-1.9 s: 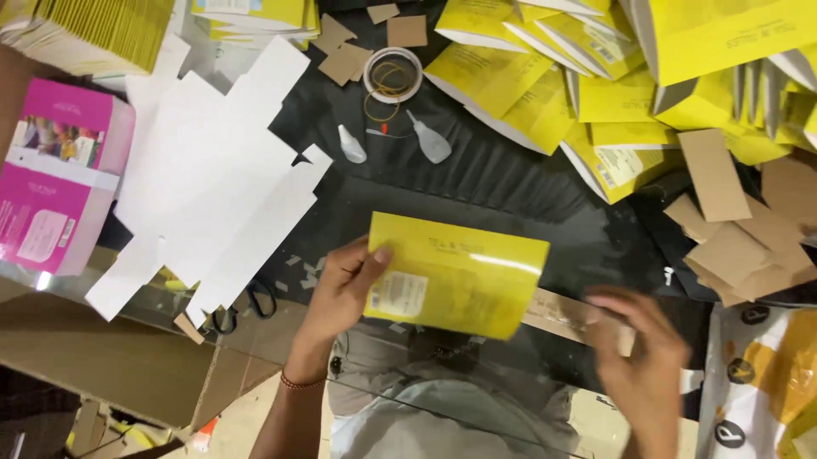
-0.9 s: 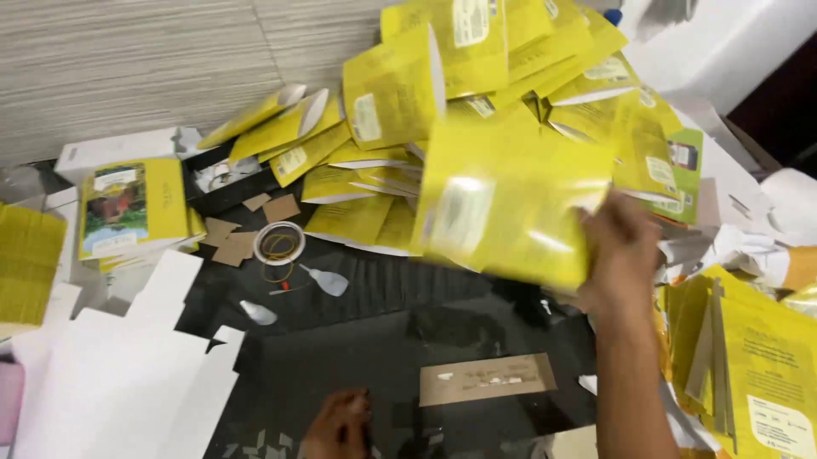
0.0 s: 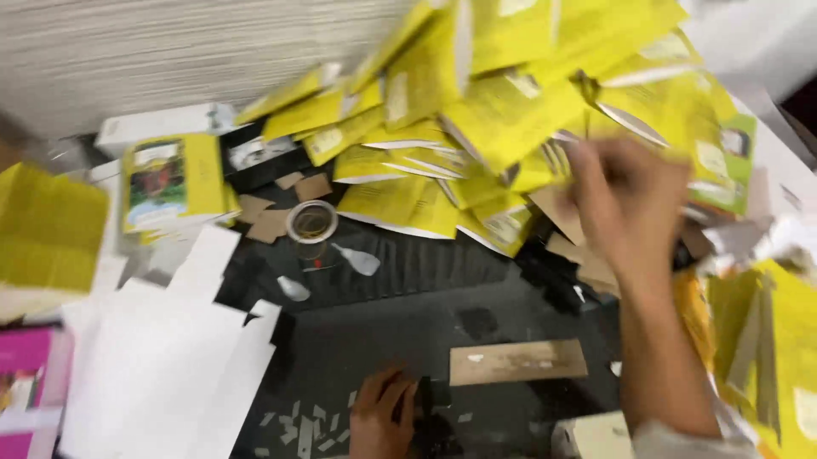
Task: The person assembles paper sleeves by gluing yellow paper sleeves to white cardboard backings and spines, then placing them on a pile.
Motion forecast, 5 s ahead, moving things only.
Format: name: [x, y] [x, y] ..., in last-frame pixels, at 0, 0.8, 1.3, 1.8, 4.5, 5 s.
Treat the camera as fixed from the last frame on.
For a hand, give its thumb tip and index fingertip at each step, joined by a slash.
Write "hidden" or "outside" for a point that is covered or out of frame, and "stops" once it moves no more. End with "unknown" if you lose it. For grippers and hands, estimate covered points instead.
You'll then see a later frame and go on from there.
yellow printed sleeve sheet with white inside: [794, 357] [794, 357] outside outside [495, 288] [441, 289]
left hand: [412, 385]/[411, 380] [447, 368]/[435, 337] [484, 376]/[480, 333] [487, 388]/[481, 344] unknown
right hand: [567, 138]/[562, 183] [789, 414]/outside [798, 413]/outside [811, 408]/outside [622, 438]/[581, 392] [699, 394]/[699, 349]

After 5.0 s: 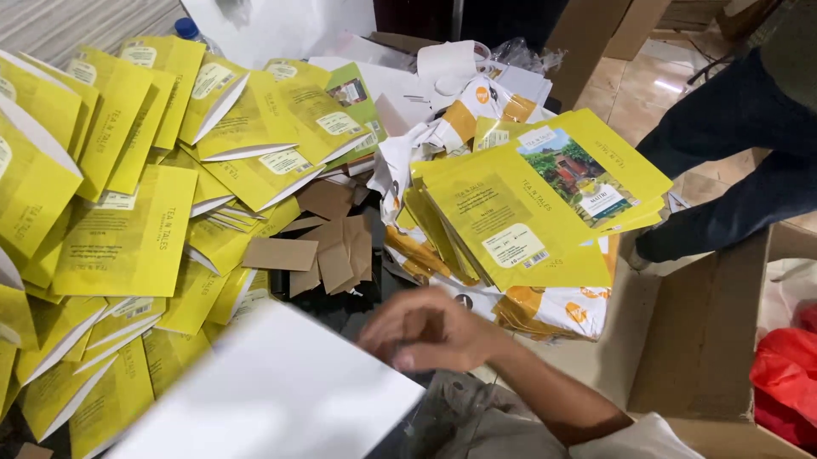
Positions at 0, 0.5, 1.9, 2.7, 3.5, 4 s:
yellow printed sleeve sheet with white inside: [274, 393] [301, 419] outside stops
long brown cardboard strip: hidden outside [315, 439] stops
right hand: [391, 366]/[365, 332] [409, 329]/[384, 340] [325, 390]/[301, 382] [332, 436]/[298, 414] [328, 432]/[286, 418] [321, 434]/[288, 413]

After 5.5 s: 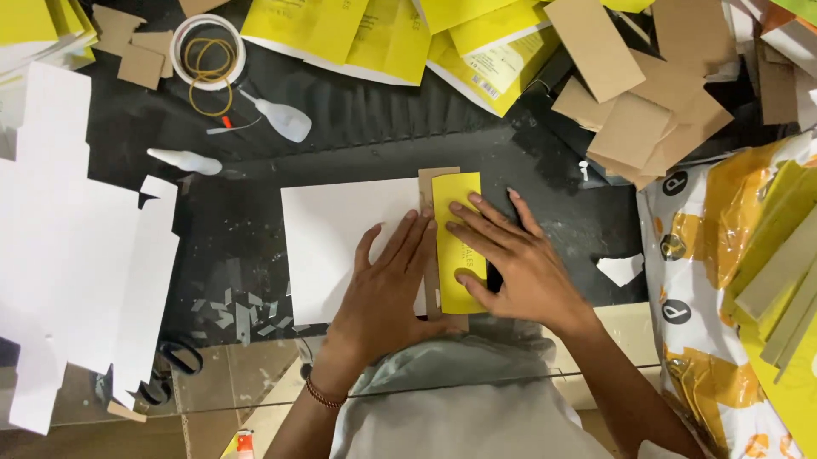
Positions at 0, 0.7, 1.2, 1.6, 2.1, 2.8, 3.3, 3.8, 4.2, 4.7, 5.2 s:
rounded translucent glue bottle: [286, 120] [286, 120] [286, 120] [286, 120] [276, 111] [300, 97] [278, 122] [301, 218] [381, 283] [403, 298] [400, 287]
left hand: [466, 333]/[433, 223] [466, 331]/[439, 225] [405, 291]/[384, 218] [162, 173]/[120, 153] [296, 111]/[266, 140] [300, 146]/[282, 153] [294, 127]/[272, 133] [314, 224]/[296, 195] [396, 281]/[400, 272] [418, 294]/[418, 289] [418, 283]/[418, 279]
right hand: [456, 275]/[448, 230] [449, 274]/[449, 248] [450, 273]/[445, 256] [454, 274]/[445, 254] [460, 278]/[452, 256] [458, 274]/[450, 250] [460, 276]/[452, 255] [460, 277]/[451, 251] stops

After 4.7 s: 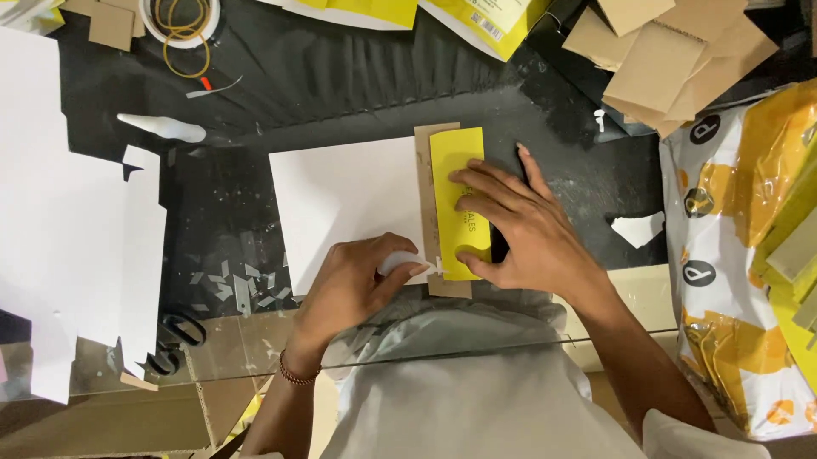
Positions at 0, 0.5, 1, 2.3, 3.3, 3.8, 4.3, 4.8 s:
yellow printed sleeve sheet with white inside: [383, 210] [381, 209] [382, 208] [389, 210] [384, 220] [374, 278] [360, 290] [388, 264]
long brown cardboard strip: [430, 210] [430, 210] [430, 210] [430, 210] [430, 210] [426, 267] [416, 274] [410, 264]
rounded translucent glue bottle: [402, 265] [398, 254] [400, 237] [368, 103] [337, 88] stops
left hand: [418, 260]/[418, 255] [417, 249]/[418, 245] [413, 236]/[417, 230] [366, 100]/[364, 93] [338, 121]/[276, 66] [302, 336]/[275, 402] [293, 361]/[291, 351] [395, 329]/[334, 249]
right hand: [457, 253]/[456, 208] [459, 252]/[455, 207] [459, 252]/[452, 207] [463, 251]/[458, 207] [466, 247]/[448, 186] [460, 292]/[432, 238] [444, 301]/[425, 249] [435, 292]/[421, 236]

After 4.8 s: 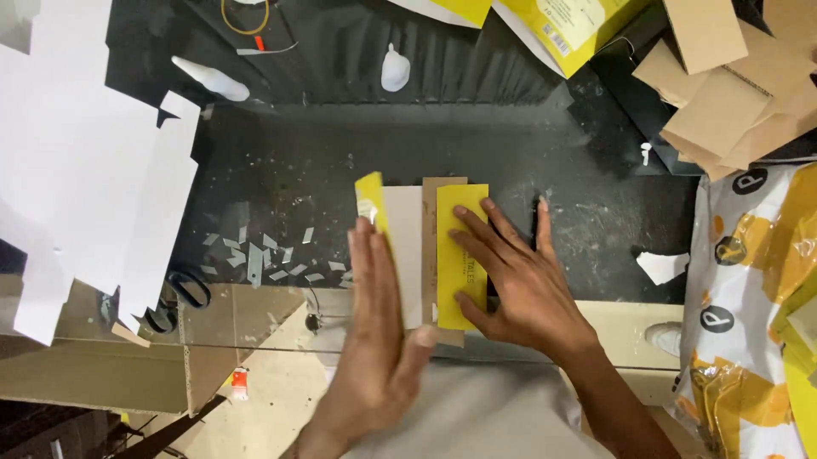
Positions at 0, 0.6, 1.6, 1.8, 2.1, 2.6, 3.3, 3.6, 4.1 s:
long brown cardboard strip: [431, 261] [445, 182] [445, 182] [445, 182] [445, 182] [445, 182] [445, 182] [445, 182] [444, 267]
left hand: [432, 324]/[377, 233] [444, 264]/[435, 214] [444, 260]/[433, 212] [443, 261]/[433, 213] [438, 294]/[446, 254] [437, 353]/[447, 327] [447, 273]/[449, 230] [450, 228]/[448, 189] [422, 223]/[405, 197]
right hand: [457, 294]/[452, 235] [460, 287]/[456, 232] [461, 289]/[456, 234] [461, 291]/[455, 235] [460, 290]/[454, 234] [462, 291]/[458, 240] [468, 290]/[457, 238] [469, 288]/[460, 234] [488, 272]/[487, 224]

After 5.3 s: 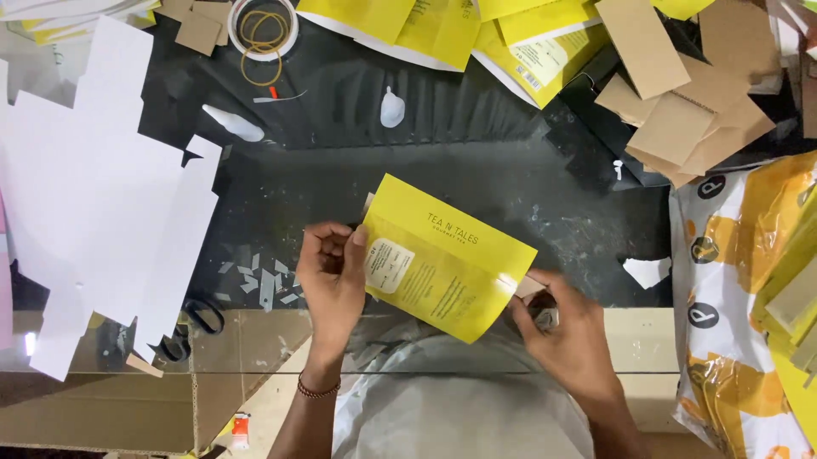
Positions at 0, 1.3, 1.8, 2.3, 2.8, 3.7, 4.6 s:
yellow printed sleeve sheet with white inside: [440, 259] [373, 220] [437, 228] [443, 221] [432, 220] [438, 256] [456, 238]
long brown cardboard strip: [527, 288] [494, 281] [452, 290] [452, 290] [452, 290] [452, 290] hidden
left hand: [360, 233]/[353, 238] [244, 233]/[242, 227] [325, 247]/[314, 234] [330, 236]/[315, 216] [331, 224]/[328, 210] [340, 218]/[348, 202] [352, 248]/[341, 225]
right hand: [511, 303]/[520, 275] [509, 265]/[515, 219] [477, 235]/[481, 223] [500, 232]/[497, 241] [499, 285]/[504, 220] [595, 274]/[570, 294] [542, 239]/[522, 239]

